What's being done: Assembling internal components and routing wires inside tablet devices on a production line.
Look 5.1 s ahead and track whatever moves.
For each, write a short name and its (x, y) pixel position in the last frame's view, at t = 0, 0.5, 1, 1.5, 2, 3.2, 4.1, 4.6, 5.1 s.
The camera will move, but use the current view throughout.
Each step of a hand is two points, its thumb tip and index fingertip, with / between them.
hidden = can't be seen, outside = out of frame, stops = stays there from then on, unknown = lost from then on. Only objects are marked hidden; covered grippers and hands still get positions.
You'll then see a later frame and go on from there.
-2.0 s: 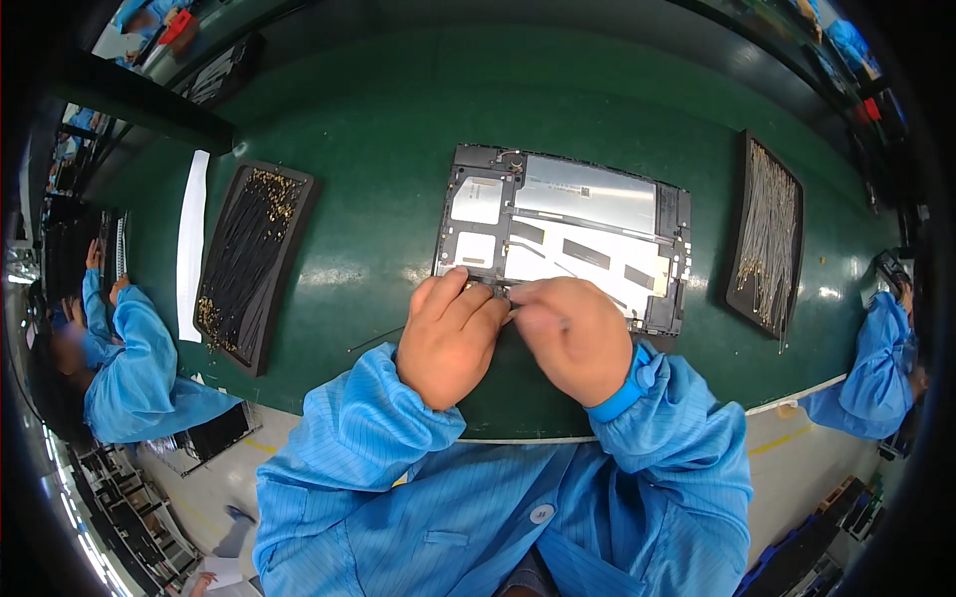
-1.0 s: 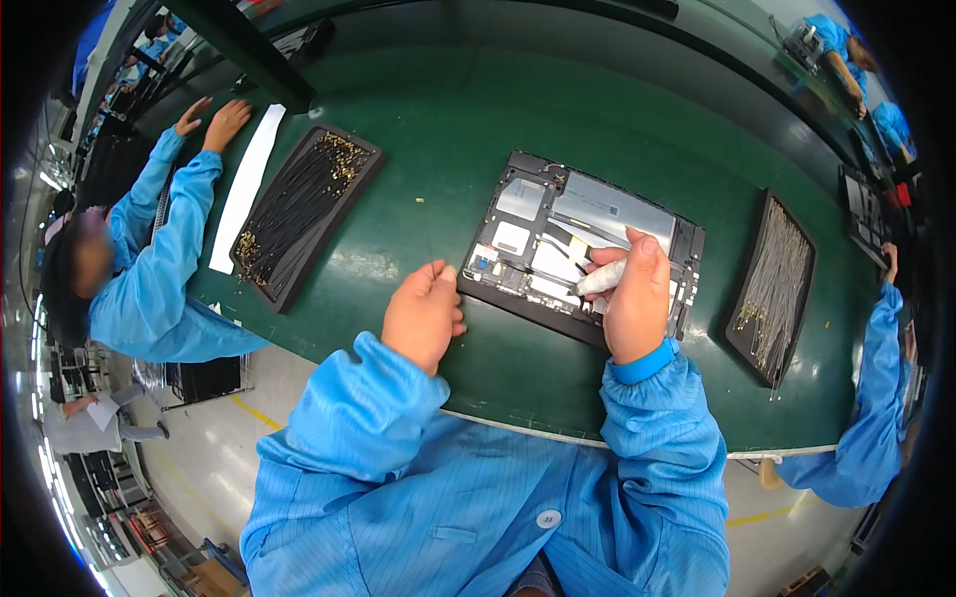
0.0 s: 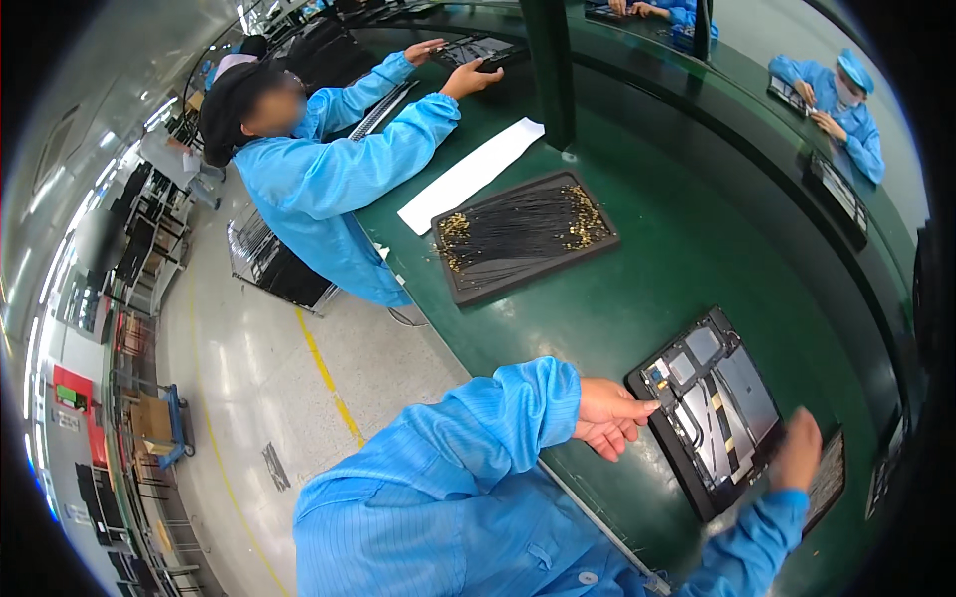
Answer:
white-wrapped pointed tool: hidden hidden hidden (654, 541) (651, 526) (725, 487) (721, 476) stops
thin grey wire: hidden hidden hidden (630, 529) (637, 503) (643, 401) (644, 401) (697, 396) hidden
left hand: (653, 406)/(640, 430) (650, 386)/(644, 416) (624, 514)/(639, 487) (607, 523)/(632, 518) (619, 495)/(647, 490) (679, 464)/(692, 460) (674, 460)/(691, 457) (675, 455)/(685, 455) (686, 456)/(689, 453)
right hand: (800, 419)/(795, 416) (786, 536)/(783, 544) (781, 546)/(778, 545) (645, 540)/(634, 532) (642, 522)/(629, 515) (742, 490)/(756, 476) (735, 472)/(743, 465) (723, 448)/(732, 447) (752, 473)/(752, 459)

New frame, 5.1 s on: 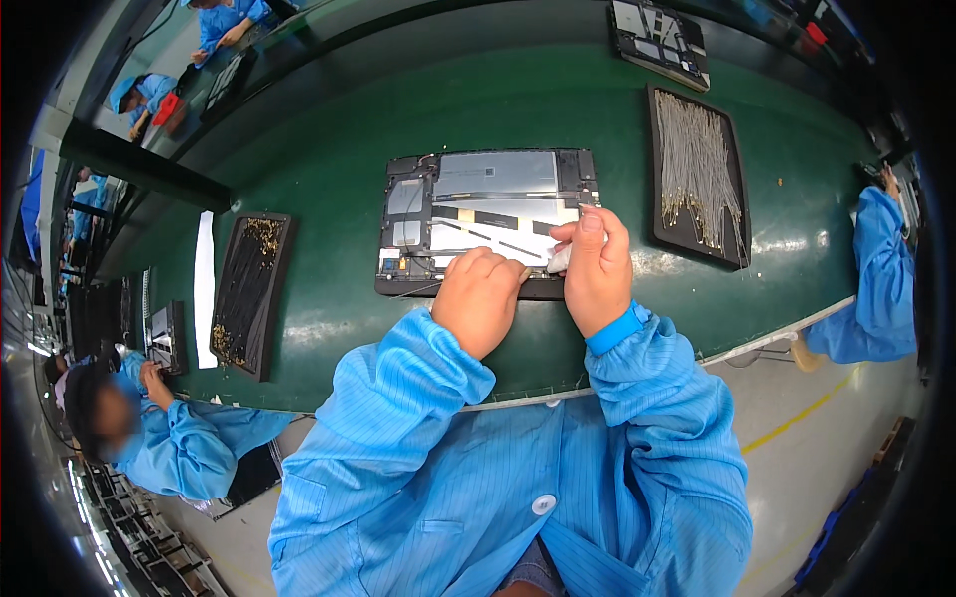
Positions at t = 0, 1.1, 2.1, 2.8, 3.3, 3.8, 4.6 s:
open tablet on black foam pad: (490, 222) (490, 222) (490, 222) (490, 222) (490, 222) (490, 246) (363, 116)
white-wrapped pointed tool: (559, 261) (559, 261) (558, 260) (542, 277) (610, 277) (595, 365) (437, 161)
left hand: (519, 280)/(517, 275) (519, 286)/(521, 277) (516, 286)/(522, 278) (510, 298)/(516, 286) (401, 239)/(397, 224) (382, 274)/(374, 264) (315, 237)/(313, 235)
right hand: (583, 222)/(578, 211) (580, 234)/(578, 219) (577, 234)/(576, 218) (516, 264)/(526, 243) (627, 221)/(618, 214) (597, 305)/(600, 305) (406, 109)/(414, 137)

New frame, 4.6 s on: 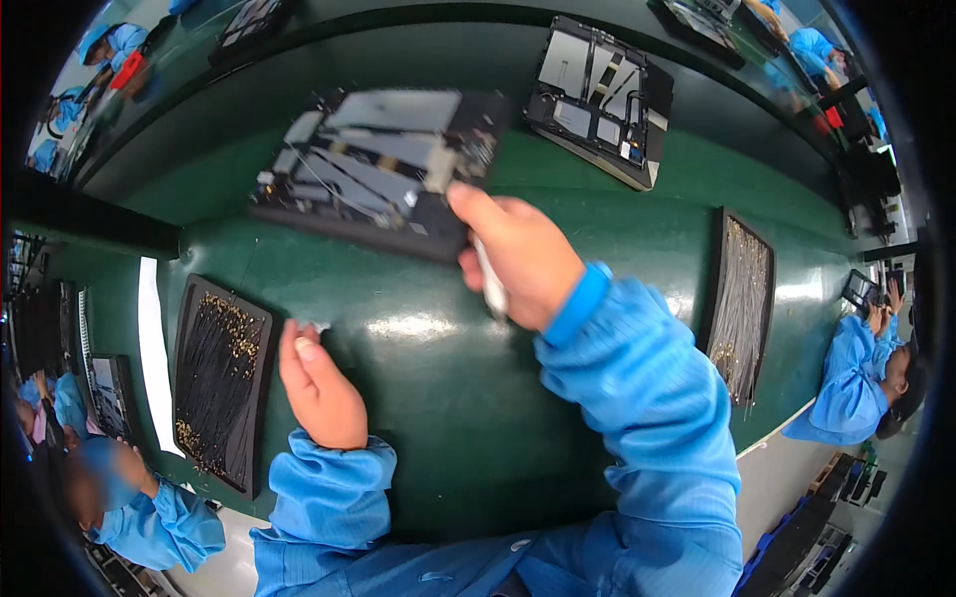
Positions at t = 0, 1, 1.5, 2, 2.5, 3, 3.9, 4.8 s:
open tablet on black foam pad: (381, 167) (168, 268) stops
open tablet on taped foam pad: (600, 99) (567, 90) (513, 317) (488, 410) (492, 408) (505, 425) (523, 387) (523, 387)
white-wrapped pointed tool: (490, 279) (603, 202) (522, 514) hidden hidden hidden (534, 523) (493, 463)
left hand: (307, 345)/(298, 326) (367, 336)/(357, 327) (433, 382)/(434, 356) (373, 466)/(363, 416) (378, 419)/(368, 376) (416, 473)/(392, 433) (244, 356)/(233, 347) (277, 375)/(267, 362)
right hand: (461, 193)/(455, 225) (616, 139)/(596, 151) (508, 453)/(490, 463) (636, 430)/(643, 395) (629, 430)/(617, 424) (630, 436)/(623, 422) (519, 495)/(512, 454) (460, 465)/(457, 442)

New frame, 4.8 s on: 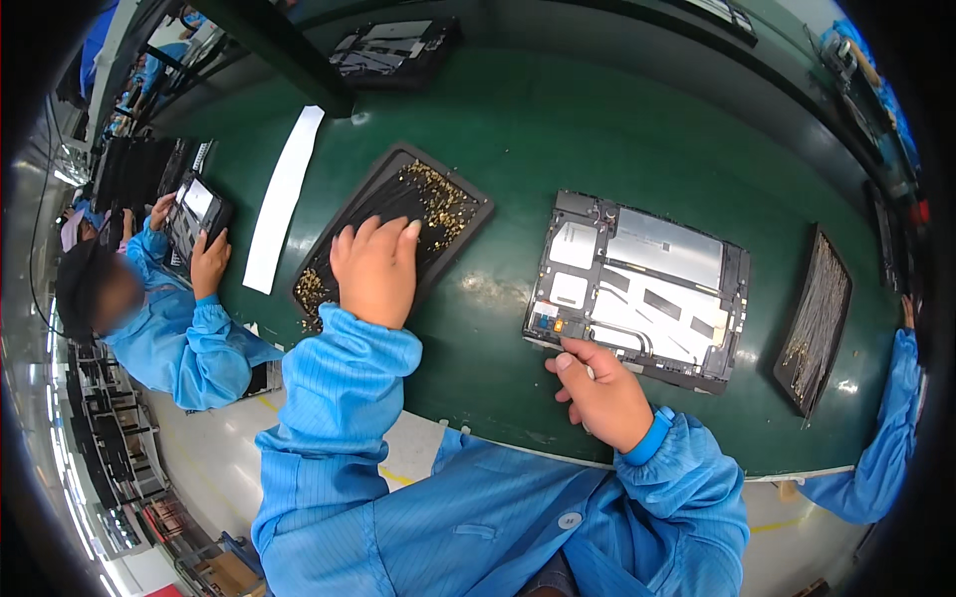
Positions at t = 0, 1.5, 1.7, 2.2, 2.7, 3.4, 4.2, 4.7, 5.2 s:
white-wrapped pointed tool: (587, 373) (659, 408) (673, 347) (647, 322) (647, 321) (630, 319) (647, 317) (637, 327) (603, 283)
thin black wire: hidden (488, 350) (479, 342) (476, 338) (472, 335) (469, 335) (563, 347) (593, 359) (591, 359)
left hand: (414, 229)/(405, 220) (594, 360)/(603, 347) (588, 332)/(596, 319) (583, 331)/(596, 317) (589, 333)/(596, 317) (588, 361)/(584, 340) (565, 380)/(556, 360) (572, 346)/(572, 339) (569, 337)/(567, 351)
right hand: (560, 361)/(557, 348) (657, 345)/(641, 345) (704, 288)/(686, 269) (679, 309)/(676, 282) (687, 308)/(674, 287) (652, 284)/(643, 286) (687, 273)/(662, 260) (640, 277)/(627, 261) (584, 295)/(590, 286)

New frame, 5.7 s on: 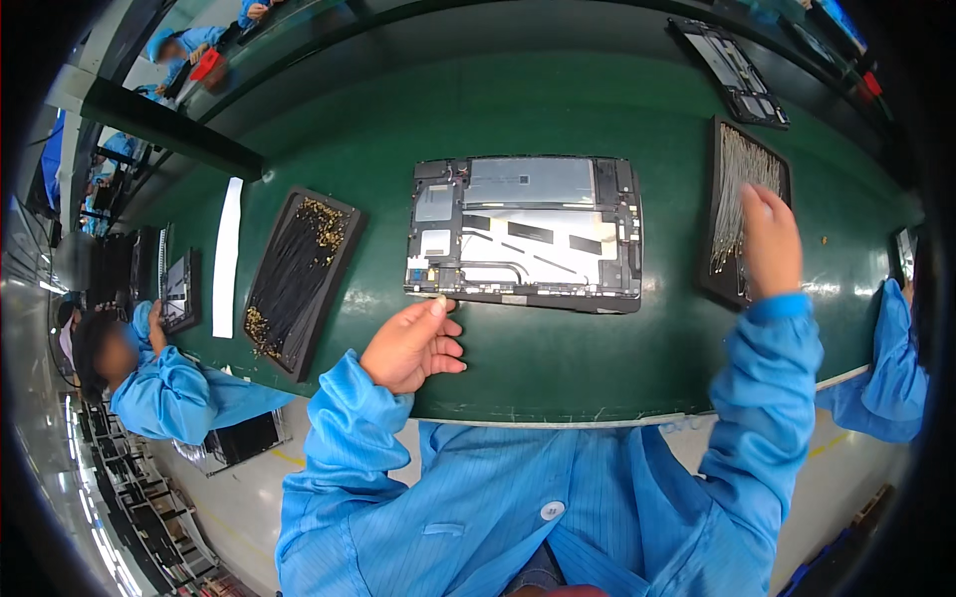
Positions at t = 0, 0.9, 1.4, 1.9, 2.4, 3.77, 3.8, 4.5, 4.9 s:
white-wrapped pointed tool: hidden hidden hidden hidden (612, 423) (607, 284) (596, 287) (636, 337) (653, 360)
thin grey wire: hidden (775, 297) (776, 314) (823, 295) (509, 326) (507, 249) (507, 250) hidden hidden
right hand: (741, 194)/(744, 195) (771, 322)/(779, 316) (773, 340)/(770, 339) (815, 321)/(801, 323) (575, 389)/(569, 398) (582, 270)/(591, 253) (571, 273)/(579, 257) (660, 286)/(660, 283) (660, 292)/(643, 306)

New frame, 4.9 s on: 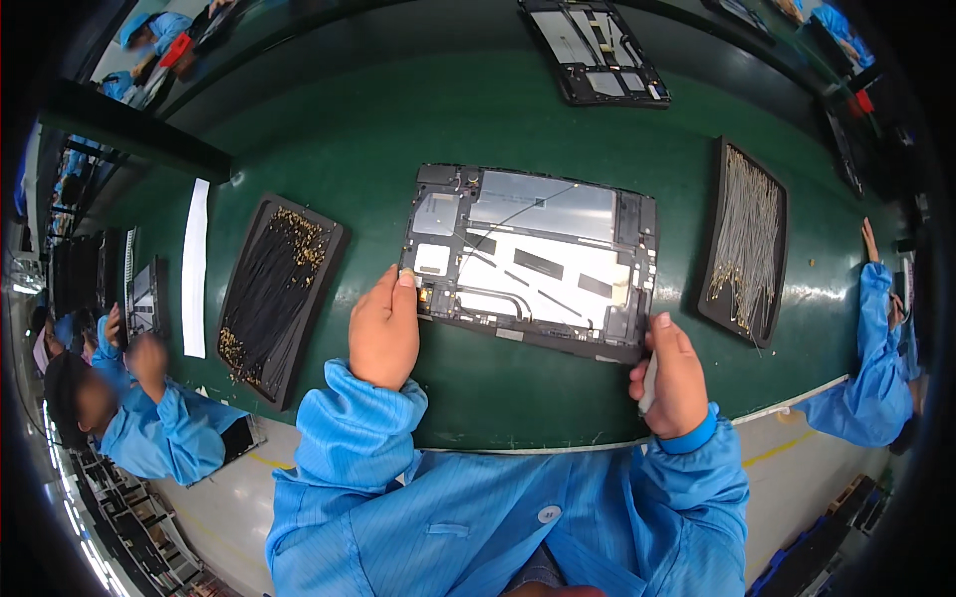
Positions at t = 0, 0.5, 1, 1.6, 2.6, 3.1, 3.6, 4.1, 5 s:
open tablet on taped foam pad: (530, 260) (436, 145) (361, 82) (293, 103) stops
open tablet on black foam pad: (595, 54) (595, 54) (595, 54) (595, 54) (528, 57) (494, 245) (479, 316) stops
white-wrapped pointed tool: (648, 384) (592, 243) (496, 123) (612, 151) (561, 106) (511, 475) (520, 466) (508, 453) hidden
left hand: (403, 277)/(397, 268) (347, 251)/(330, 232) (367, 267)/(351, 234) (374, 260)/(362, 248) (379, 253)/(401, 233) (444, 309)/(464, 293) (319, 270)/(306, 262) (353, 227)/(341, 226) (483, 472)/(517, 438)
right hand: (660, 318)/(639, 328) (576, 153)/(563, 196) (462, 59)/(476, 84) (594, 93)/(597, 110) (546, 67)/(537, 81) (462, 436)/(460, 454) (452, 447)/(457, 452) (439, 437)/(439, 437) (505, 460)/(506, 473)

